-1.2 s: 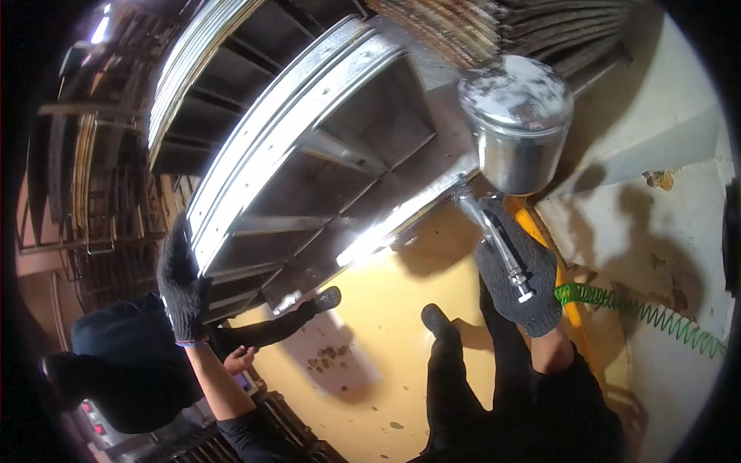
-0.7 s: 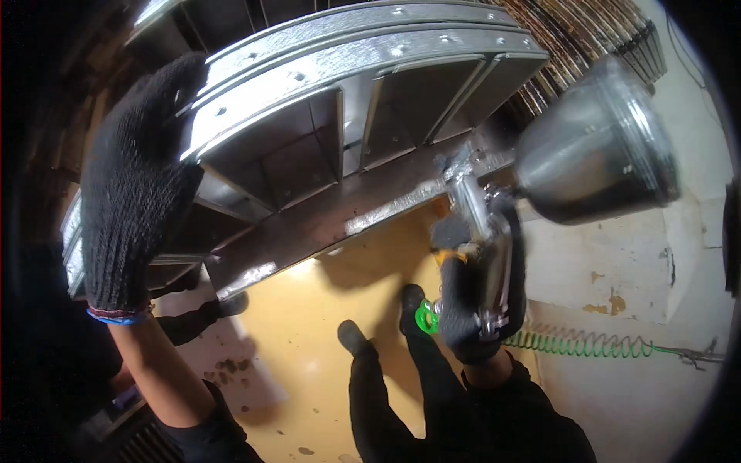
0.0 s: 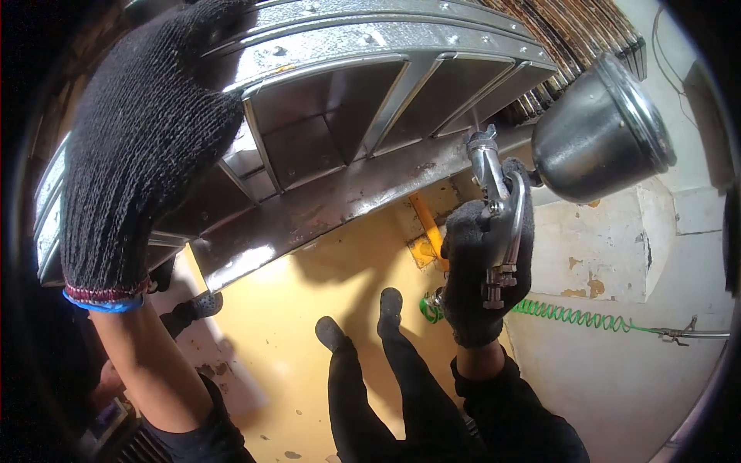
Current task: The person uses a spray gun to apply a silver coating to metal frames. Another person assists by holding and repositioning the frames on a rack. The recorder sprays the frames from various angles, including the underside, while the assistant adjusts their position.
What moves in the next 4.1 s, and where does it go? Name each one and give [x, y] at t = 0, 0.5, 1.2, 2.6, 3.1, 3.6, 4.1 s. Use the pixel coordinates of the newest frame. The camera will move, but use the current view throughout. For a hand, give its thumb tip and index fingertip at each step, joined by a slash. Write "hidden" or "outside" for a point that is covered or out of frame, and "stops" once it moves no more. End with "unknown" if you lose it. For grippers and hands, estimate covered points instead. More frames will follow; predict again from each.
metal spray gun with cup and green coiled hose: [523, 179] [505, 187] [473, 193] [487, 179] [506, 166] [507, 178] [472, 211]
left hand: [186, 97]/[224, 16] [186, 104]/[221, 28] [191, 92]/[215, 23] [190, 108]/[189, 29] [218, 114]/[182, 35] [222, 106]/[191, 32] [210, 108]/[212, 19]
right hand: [463, 232]/[468, 201] [456, 236]/[471, 203] [456, 246]/[442, 219] [487, 236]/[487, 185] [518, 206]/[510, 182] [520, 214]/[501, 189] [469, 266]/[461, 227]

